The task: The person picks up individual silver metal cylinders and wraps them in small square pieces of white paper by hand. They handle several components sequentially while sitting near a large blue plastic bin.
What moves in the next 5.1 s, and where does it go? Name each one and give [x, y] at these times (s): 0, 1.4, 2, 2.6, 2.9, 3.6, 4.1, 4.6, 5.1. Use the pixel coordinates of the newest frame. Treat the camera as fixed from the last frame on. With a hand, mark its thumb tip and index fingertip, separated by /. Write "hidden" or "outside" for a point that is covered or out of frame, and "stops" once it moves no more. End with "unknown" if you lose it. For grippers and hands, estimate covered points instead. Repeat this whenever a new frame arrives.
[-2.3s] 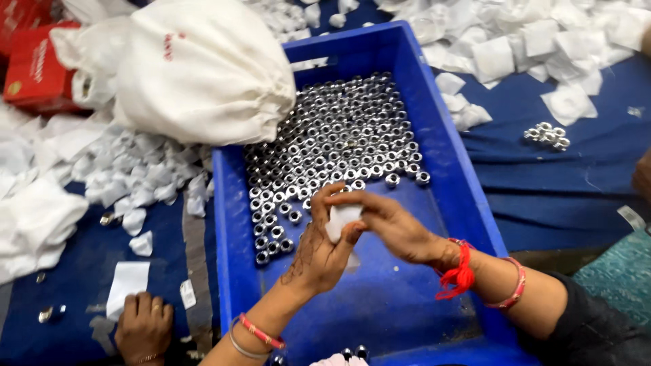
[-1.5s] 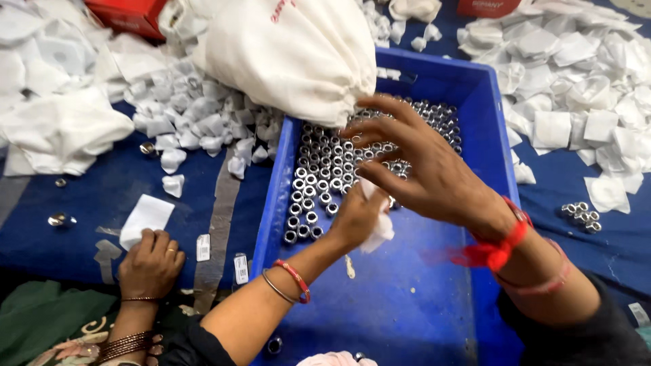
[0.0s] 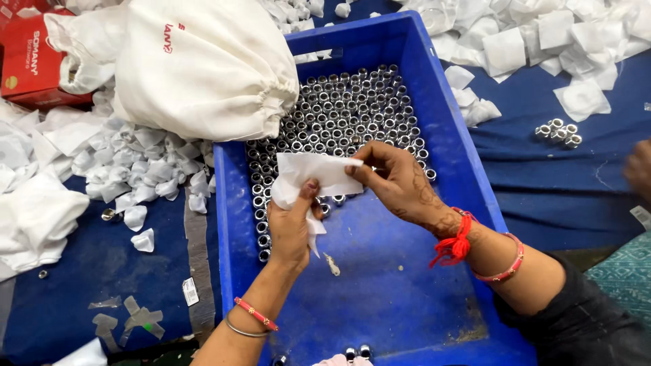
bunch of white paper squares: [292, 201] [271, 191] [276, 197] [304, 204] [321, 208] [293, 202] [304, 215] [310, 211] [326, 230]
white paper square: [323, 174] [298, 189] [305, 193] [348, 190] [357, 201] [341, 206] [341, 202] [331, 202] [345, 218]
silver metal cylinder: hidden [357, 192] [342, 209] hidden hidden hidden hidden hidden hidden
left hand: [313, 184]/[314, 181] [279, 171]/[278, 170] [279, 179]/[284, 176] [350, 208]/[336, 190] [359, 217]/[349, 190] [319, 198]/[307, 179] [327, 212]/[323, 192] [331, 206]/[338, 194] [350, 229]/[345, 209]
right hand: [351, 170]/[354, 173] [357, 200]/[357, 181] [356, 208]/[341, 197] [353, 192]/[367, 161] [348, 201]/[350, 184] [354, 216]/[336, 188] [347, 211]/[347, 198] [347, 216]/[335, 203] [361, 218]/[368, 197]

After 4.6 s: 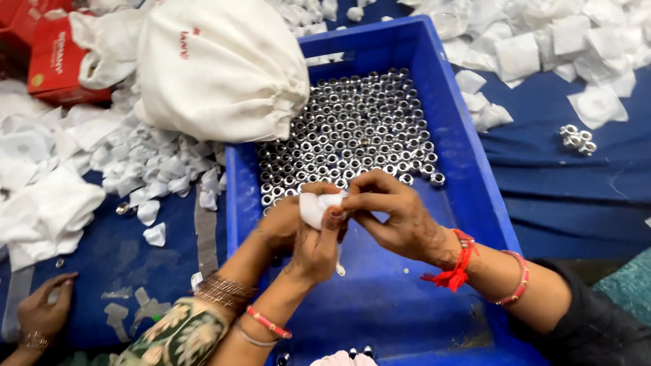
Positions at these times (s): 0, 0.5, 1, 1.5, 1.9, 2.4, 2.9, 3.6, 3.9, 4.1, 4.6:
bunch of white paper squares: [313, 210] [328, 230] [336, 216] [410, 267] [396, 241] [374, 216] [369, 230] [329, 218] [308, 208] [306, 205] [297, 195]
white paper square: [334, 202] [347, 219] [351, 204] [356, 203] hidden hidden hidden hidden hidden hidden hidden
white paper square: hidden hidden hidden hidden hidden hidden [401, 159] [348, 203] [342, 180] [326, 171] [300, 162]
left hand: [333, 206]/[341, 194] [351, 230]/[347, 210] [350, 218]/[325, 178] [402, 279]/[399, 264] [402, 257]/[390, 234] [390, 222]/[382, 192] [392, 231]/[385, 205] [349, 203]/[342, 183] [347, 209]/[328, 173] [324, 183]/[324, 180] [299, 171]/[293, 164]
right hand: [349, 216]/[338, 204] [364, 220]/[370, 198] [363, 205]/[345, 190] [369, 197]/[345, 199] [199, 151]/[168, 123] [382, 220]/[372, 199] [423, 156]/[428, 149] [380, 203]/[382, 191] [373, 185]/[376, 183] [376, 169]/[373, 169] [376, 195]/[371, 183]

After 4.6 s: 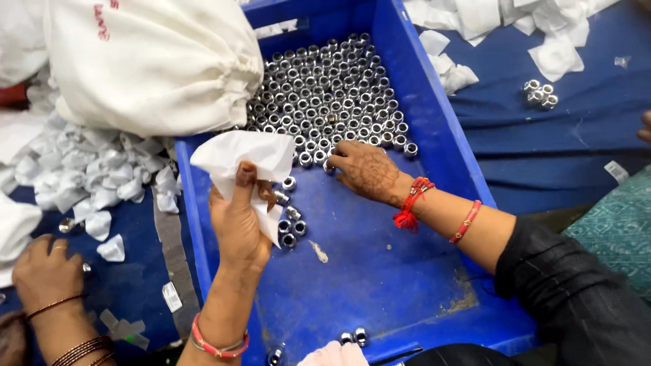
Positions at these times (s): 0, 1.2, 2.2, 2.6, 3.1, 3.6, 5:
bunch of white paper squares: [249, 191] [255, 184] [310, 235] [308, 223] [289, 204] [311, 217] [332, 232]
white paper square: [247, 155] [253, 157] [322, 213] [345, 201] [325, 214] [333, 195] [329, 226]
silver metal cylinder: [331, 165] [316, 173] hidden hidden hidden hidden hidden
left hand: [246, 166]/[241, 158] [263, 166]/[264, 164] [359, 223]/[352, 219] [301, 222]/[300, 177] [304, 202]/[295, 184] [330, 214]/[320, 182] [351, 231]/[329, 199]
right hand: [340, 177]/[333, 166] [329, 184]/[311, 162] [323, 206]/[315, 182] [341, 197]/[360, 183] [340, 223]/[311, 201] [339, 205]/[337, 184] [343, 225]/[331, 207]

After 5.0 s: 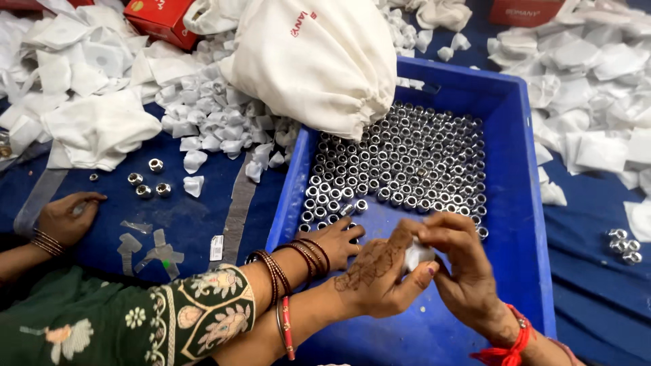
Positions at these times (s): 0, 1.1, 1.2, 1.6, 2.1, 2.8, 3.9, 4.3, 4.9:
bunch of white paper squares: [413, 260] [400, 227] [397, 220] [404, 210] [414, 218] [393, 224] [378, 208] [374, 207] [328, 164]
white paper square: [420, 253] hidden hidden [172, 144] stops
white paper square: hidden hidden hidden hidden [457, 199] [434, 230] [404, 233] [416, 218] [356, 159]
left hand: [433, 268]/[424, 231] [411, 217]/[415, 197] [407, 219]/[399, 180] [418, 220]/[421, 203] [404, 223]/[402, 185] [419, 235]/[417, 225] [417, 229]/[405, 218] [409, 222]/[407, 216] [356, 158]/[346, 147]
right hand: [422, 260]/[422, 238] [412, 206]/[406, 178] [419, 228]/[424, 200] [423, 230]/[427, 217] [480, 198]/[485, 196] [445, 240]/[443, 214] [424, 264]/[442, 192] [430, 235]/[437, 196] [359, 213]/[353, 197]

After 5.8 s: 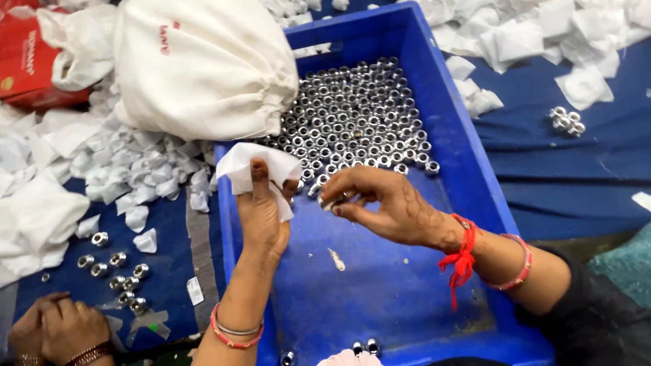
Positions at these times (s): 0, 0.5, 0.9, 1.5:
bunch of white paper squares: [254, 180] [271, 187] stops
white paper square: [267, 163] [287, 171] stops
silver metal cylinder: [332, 200] [333, 188] [334, 182] [344, 198]
left hand: [260, 166]/[261, 157] [277, 175]/[274, 163] stops
right hand: [340, 212]/[325, 196] [340, 206]/[326, 178] [348, 186]/[336, 172] [346, 200]/[330, 184]

